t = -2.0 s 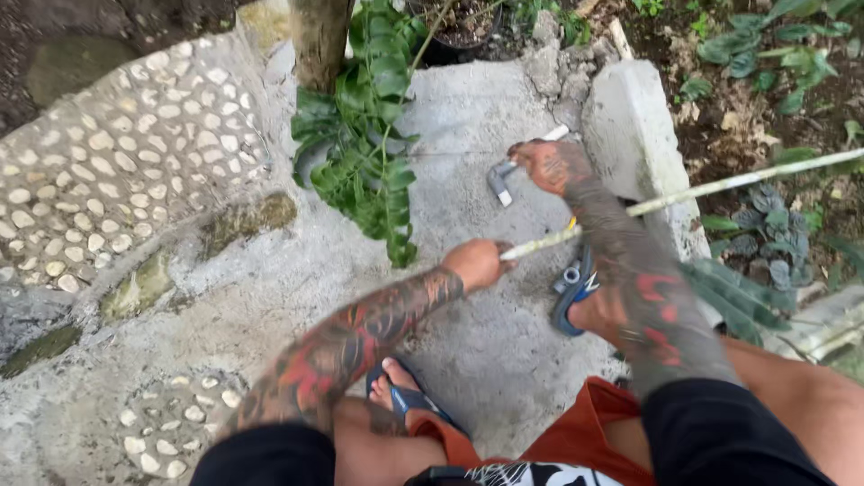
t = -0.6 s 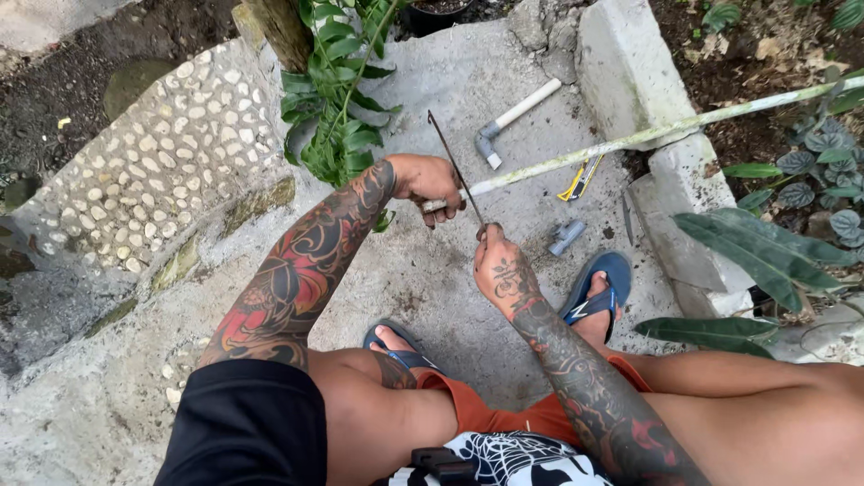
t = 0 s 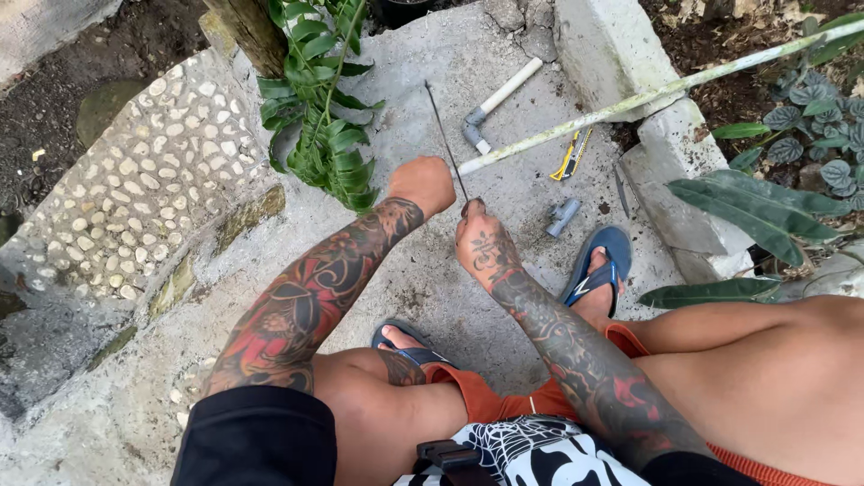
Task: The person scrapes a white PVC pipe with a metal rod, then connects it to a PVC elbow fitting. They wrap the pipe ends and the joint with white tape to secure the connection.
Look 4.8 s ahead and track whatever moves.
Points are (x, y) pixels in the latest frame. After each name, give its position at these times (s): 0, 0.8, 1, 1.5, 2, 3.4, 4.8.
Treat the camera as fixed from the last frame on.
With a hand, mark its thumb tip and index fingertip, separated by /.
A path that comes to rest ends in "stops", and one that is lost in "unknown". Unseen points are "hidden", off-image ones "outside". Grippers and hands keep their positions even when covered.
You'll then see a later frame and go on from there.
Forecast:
long white PVC pipe: (668, 89) (681, 68) (675, 69) (663, 81) (669, 75) (640, 79) (676, 59)
thin rusty metal blade: (447, 143) (460, 129) (465, 127) (459, 137) (474, 121) (473, 105) (492, 137)
left hand: (440, 193)/(434, 189) (445, 171)/(442, 167) (452, 178)/(447, 169) (452, 178)/(453, 182) (472, 163)/(463, 163) (458, 160)/(457, 158) (471, 148)/(465, 140)
right hand: (463, 216)/(470, 213) (485, 206)/(491, 206) (487, 200)/(494, 199) (478, 212)/(484, 207) (489, 198)/(495, 195) (484, 188)/(488, 184) (501, 195)/(505, 194)

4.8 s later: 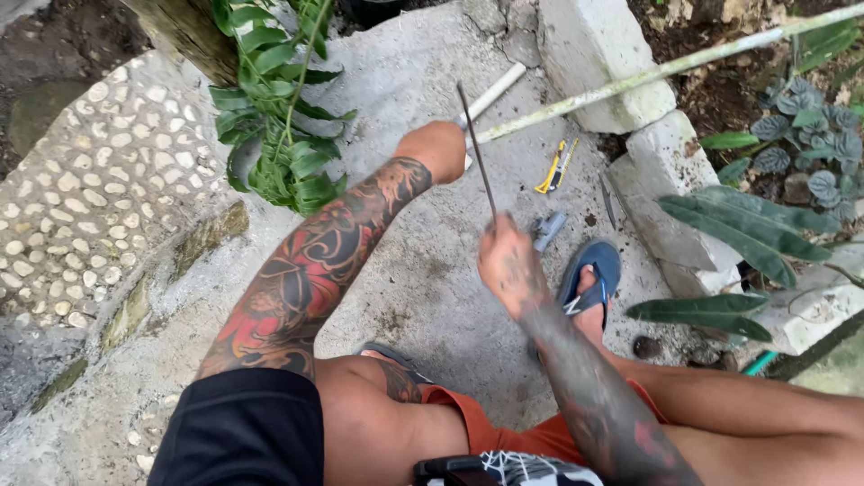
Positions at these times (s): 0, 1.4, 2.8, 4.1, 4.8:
long white PVC pipe: (672, 69) (700, 65) (724, 52) (698, 58) (684, 64)
thin rusty metal blade: (477, 151) (481, 125) (512, 126) (487, 138) (484, 138)
right hand: (487, 213)/(492, 211) (489, 202)/(493, 201) (518, 197)/(508, 190) (519, 232)/(531, 203) (506, 224)/(514, 197)

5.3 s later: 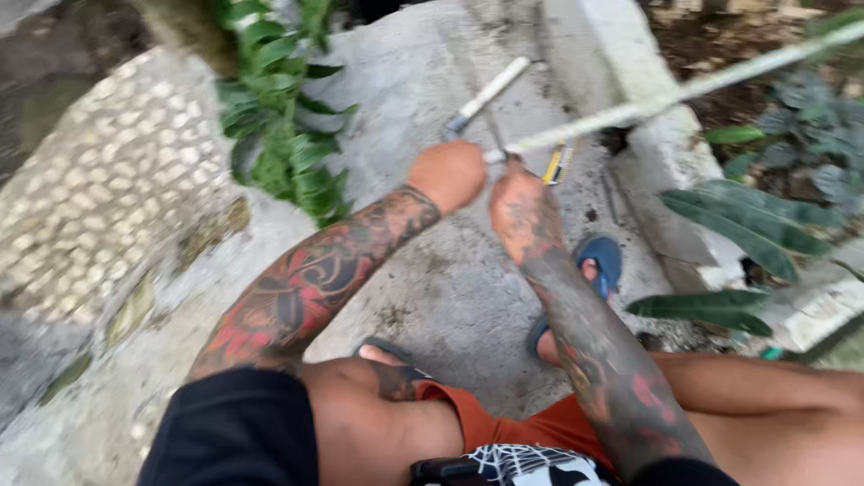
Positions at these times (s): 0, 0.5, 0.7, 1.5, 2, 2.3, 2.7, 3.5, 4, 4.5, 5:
long white PVC pipe: (689, 90) (668, 53) (687, 71) (689, 63) (676, 64) (671, 65) (671, 68) (690, 94) (711, 96) (699, 67) (683, 51)
thin rusty metal blade: (491, 124) (479, 125) (476, 89) (484, 96) (478, 128) (476, 122) (477, 126) (480, 98) (494, 107) (491, 114) (495, 132)
left hand: (468, 164)/(461, 166) (453, 140)/(445, 137) (462, 151)/(455, 145) (462, 146)/(454, 140) (460, 149)/(442, 143) (461, 151)/(442, 148) (467, 154)/(450, 156) (469, 171)/(459, 172) (482, 177)/(479, 179) (465, 151)/(461, 156) (458, 124)/(453, 129)
right hand: (496, 201)/(501, 183) (500, 203)/(504, 184) (491, 190)/(499, 180) (502, 192)/(506, 179) (500, 205)/(504, 189) (491, 195)/(496, 179) (492, 203)/(497, 183) (499, 191)/(505, 183) (513, 199)/(518, 191) (515, 211)/(517, 197) (519, 222)/(521, 208)

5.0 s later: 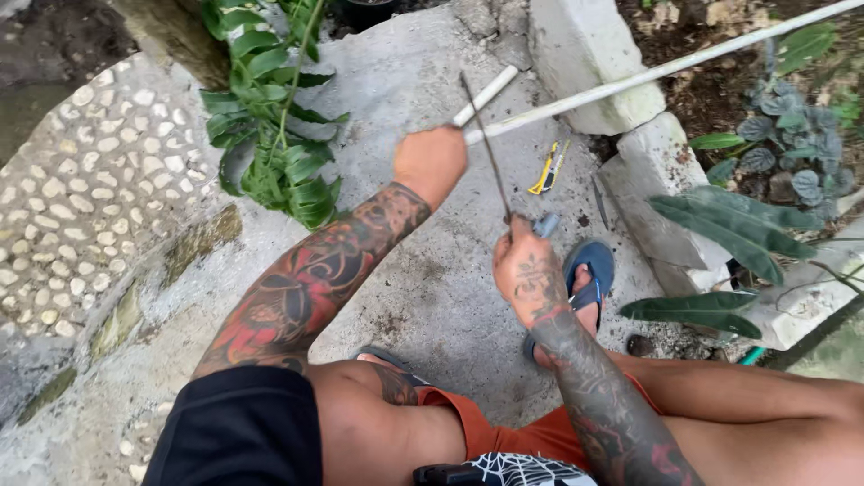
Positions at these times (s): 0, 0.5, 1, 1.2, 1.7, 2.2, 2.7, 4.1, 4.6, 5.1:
long white PVC pipe: (667, 69) (671, 59) (625, 39) (678, 73) (658, 71) (682, 102) (684, 112) (668, 83) (681, 94) (696, 105)
thin rusty metal blade: (486, 146) (484, 139) (475, 118) (488, 135) (477, 122) (491, 99) (501, 104) (494, 132) (509, 101) (502, 134)
left hand: (449, 137)/(444, 141) (450, 133)/(446, 136) (436, 117)/(430, 119) (457, 142)/(452, 144) (451, 145)/(446, 146) (468, 156)/(461, 160) (477, 163)/(471, 165) (468, 147)/(460, 141) (493, 164)/(484, 161) (479, 171)/(474, 168)
right hand: (511, 234)/(512, 220) (505, 228)/(507, 209) (503, 219)/(507, 209) (506, 214)/(511, 200) (496, 198)/(499, 185) (500, 198)/(505, 196) (501, 229)/(504, 212) (508, 224)/(509, 211) (526, 200)/(527, 189) (516, 219)/(519, 201)

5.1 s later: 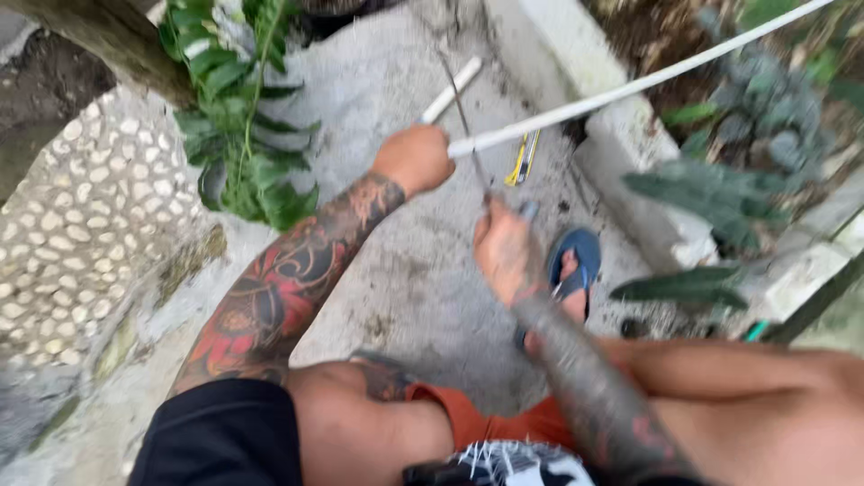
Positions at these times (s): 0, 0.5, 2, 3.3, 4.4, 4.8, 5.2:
long white PVC pipe: (653, 80) (625, 79) (665, 59) (631, 37) (597, 35) stops
thin rusty metal blade: (466, 128) (476, 123) (467, 127) (463, 144) (420, 274) stops
left hand: (449, 167)/(446, 165) (465, 174)/(451, 177) (458, 147)/(440, 146) (426, 98)/(405, 98) (375, 40)/(382, 87) (377, 64)/(378, 91) (368, 58)/(363, 90)
right hand: (489, 210)/(491, 192) (487, 194)/(489, 178) (494, 198)/(495, 190) (486, 226)/(490, 212) (741, 146)/(761, 110) (732, 418)/(756, 413) (605, 392)/(613, 370)

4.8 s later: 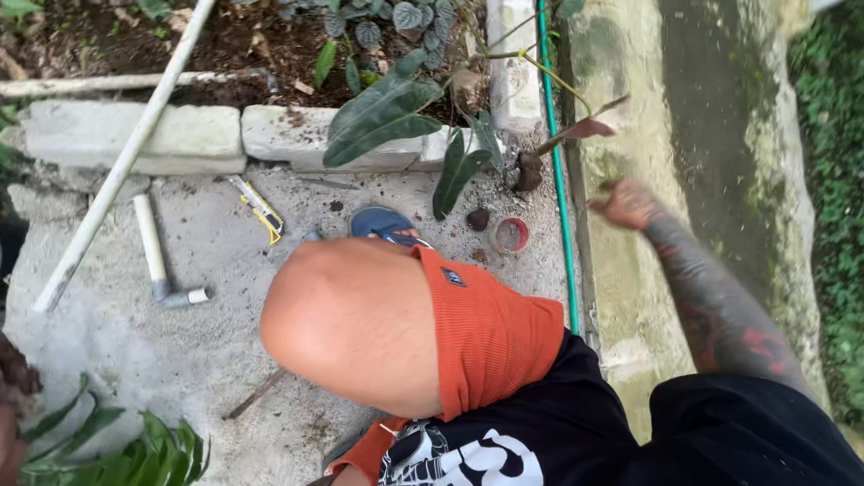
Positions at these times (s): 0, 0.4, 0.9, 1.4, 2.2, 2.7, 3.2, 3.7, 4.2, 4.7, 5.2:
short white PVC pipe piece: hidden hidden hidden hidden (222, 333) (228, 326) (228, 326) (228, 326) (227, 316) (241, 308) (253, 304)
white tape roll with reddish core: (509, 235) (510, 238) (444, 198) (48, 220) (254, 288) stops
gray PVC elbow with white pipe stubs: (154, 259) (154, 259) (154, 259) (154, 259) (154, 259) (154, 259) (154, 259) (154, 259) (154, 259) (143, 268) (155, 343)
left hand: outside/(35, 334) outside/(9, 358) outside outside (239, 318)/(223, 322) (137, 375)/(132, 390) outside outside (255, 299)/(241, 327) (280, 290)/(265, 314) (276, 310)/(235, 316)
right hand: (579, 203)/(593, 179) (514, 266)/(504, 246) (455, 201)/(450, 187) (79, 205)/(50, 175) (292, 277)/(290, 286) (159, 345)/(173, 347) outside (152, 387)/(61, 416) (185, 284)/(170, 296) (173, 289)/(153, 297) (214, 306)/(183, 309)

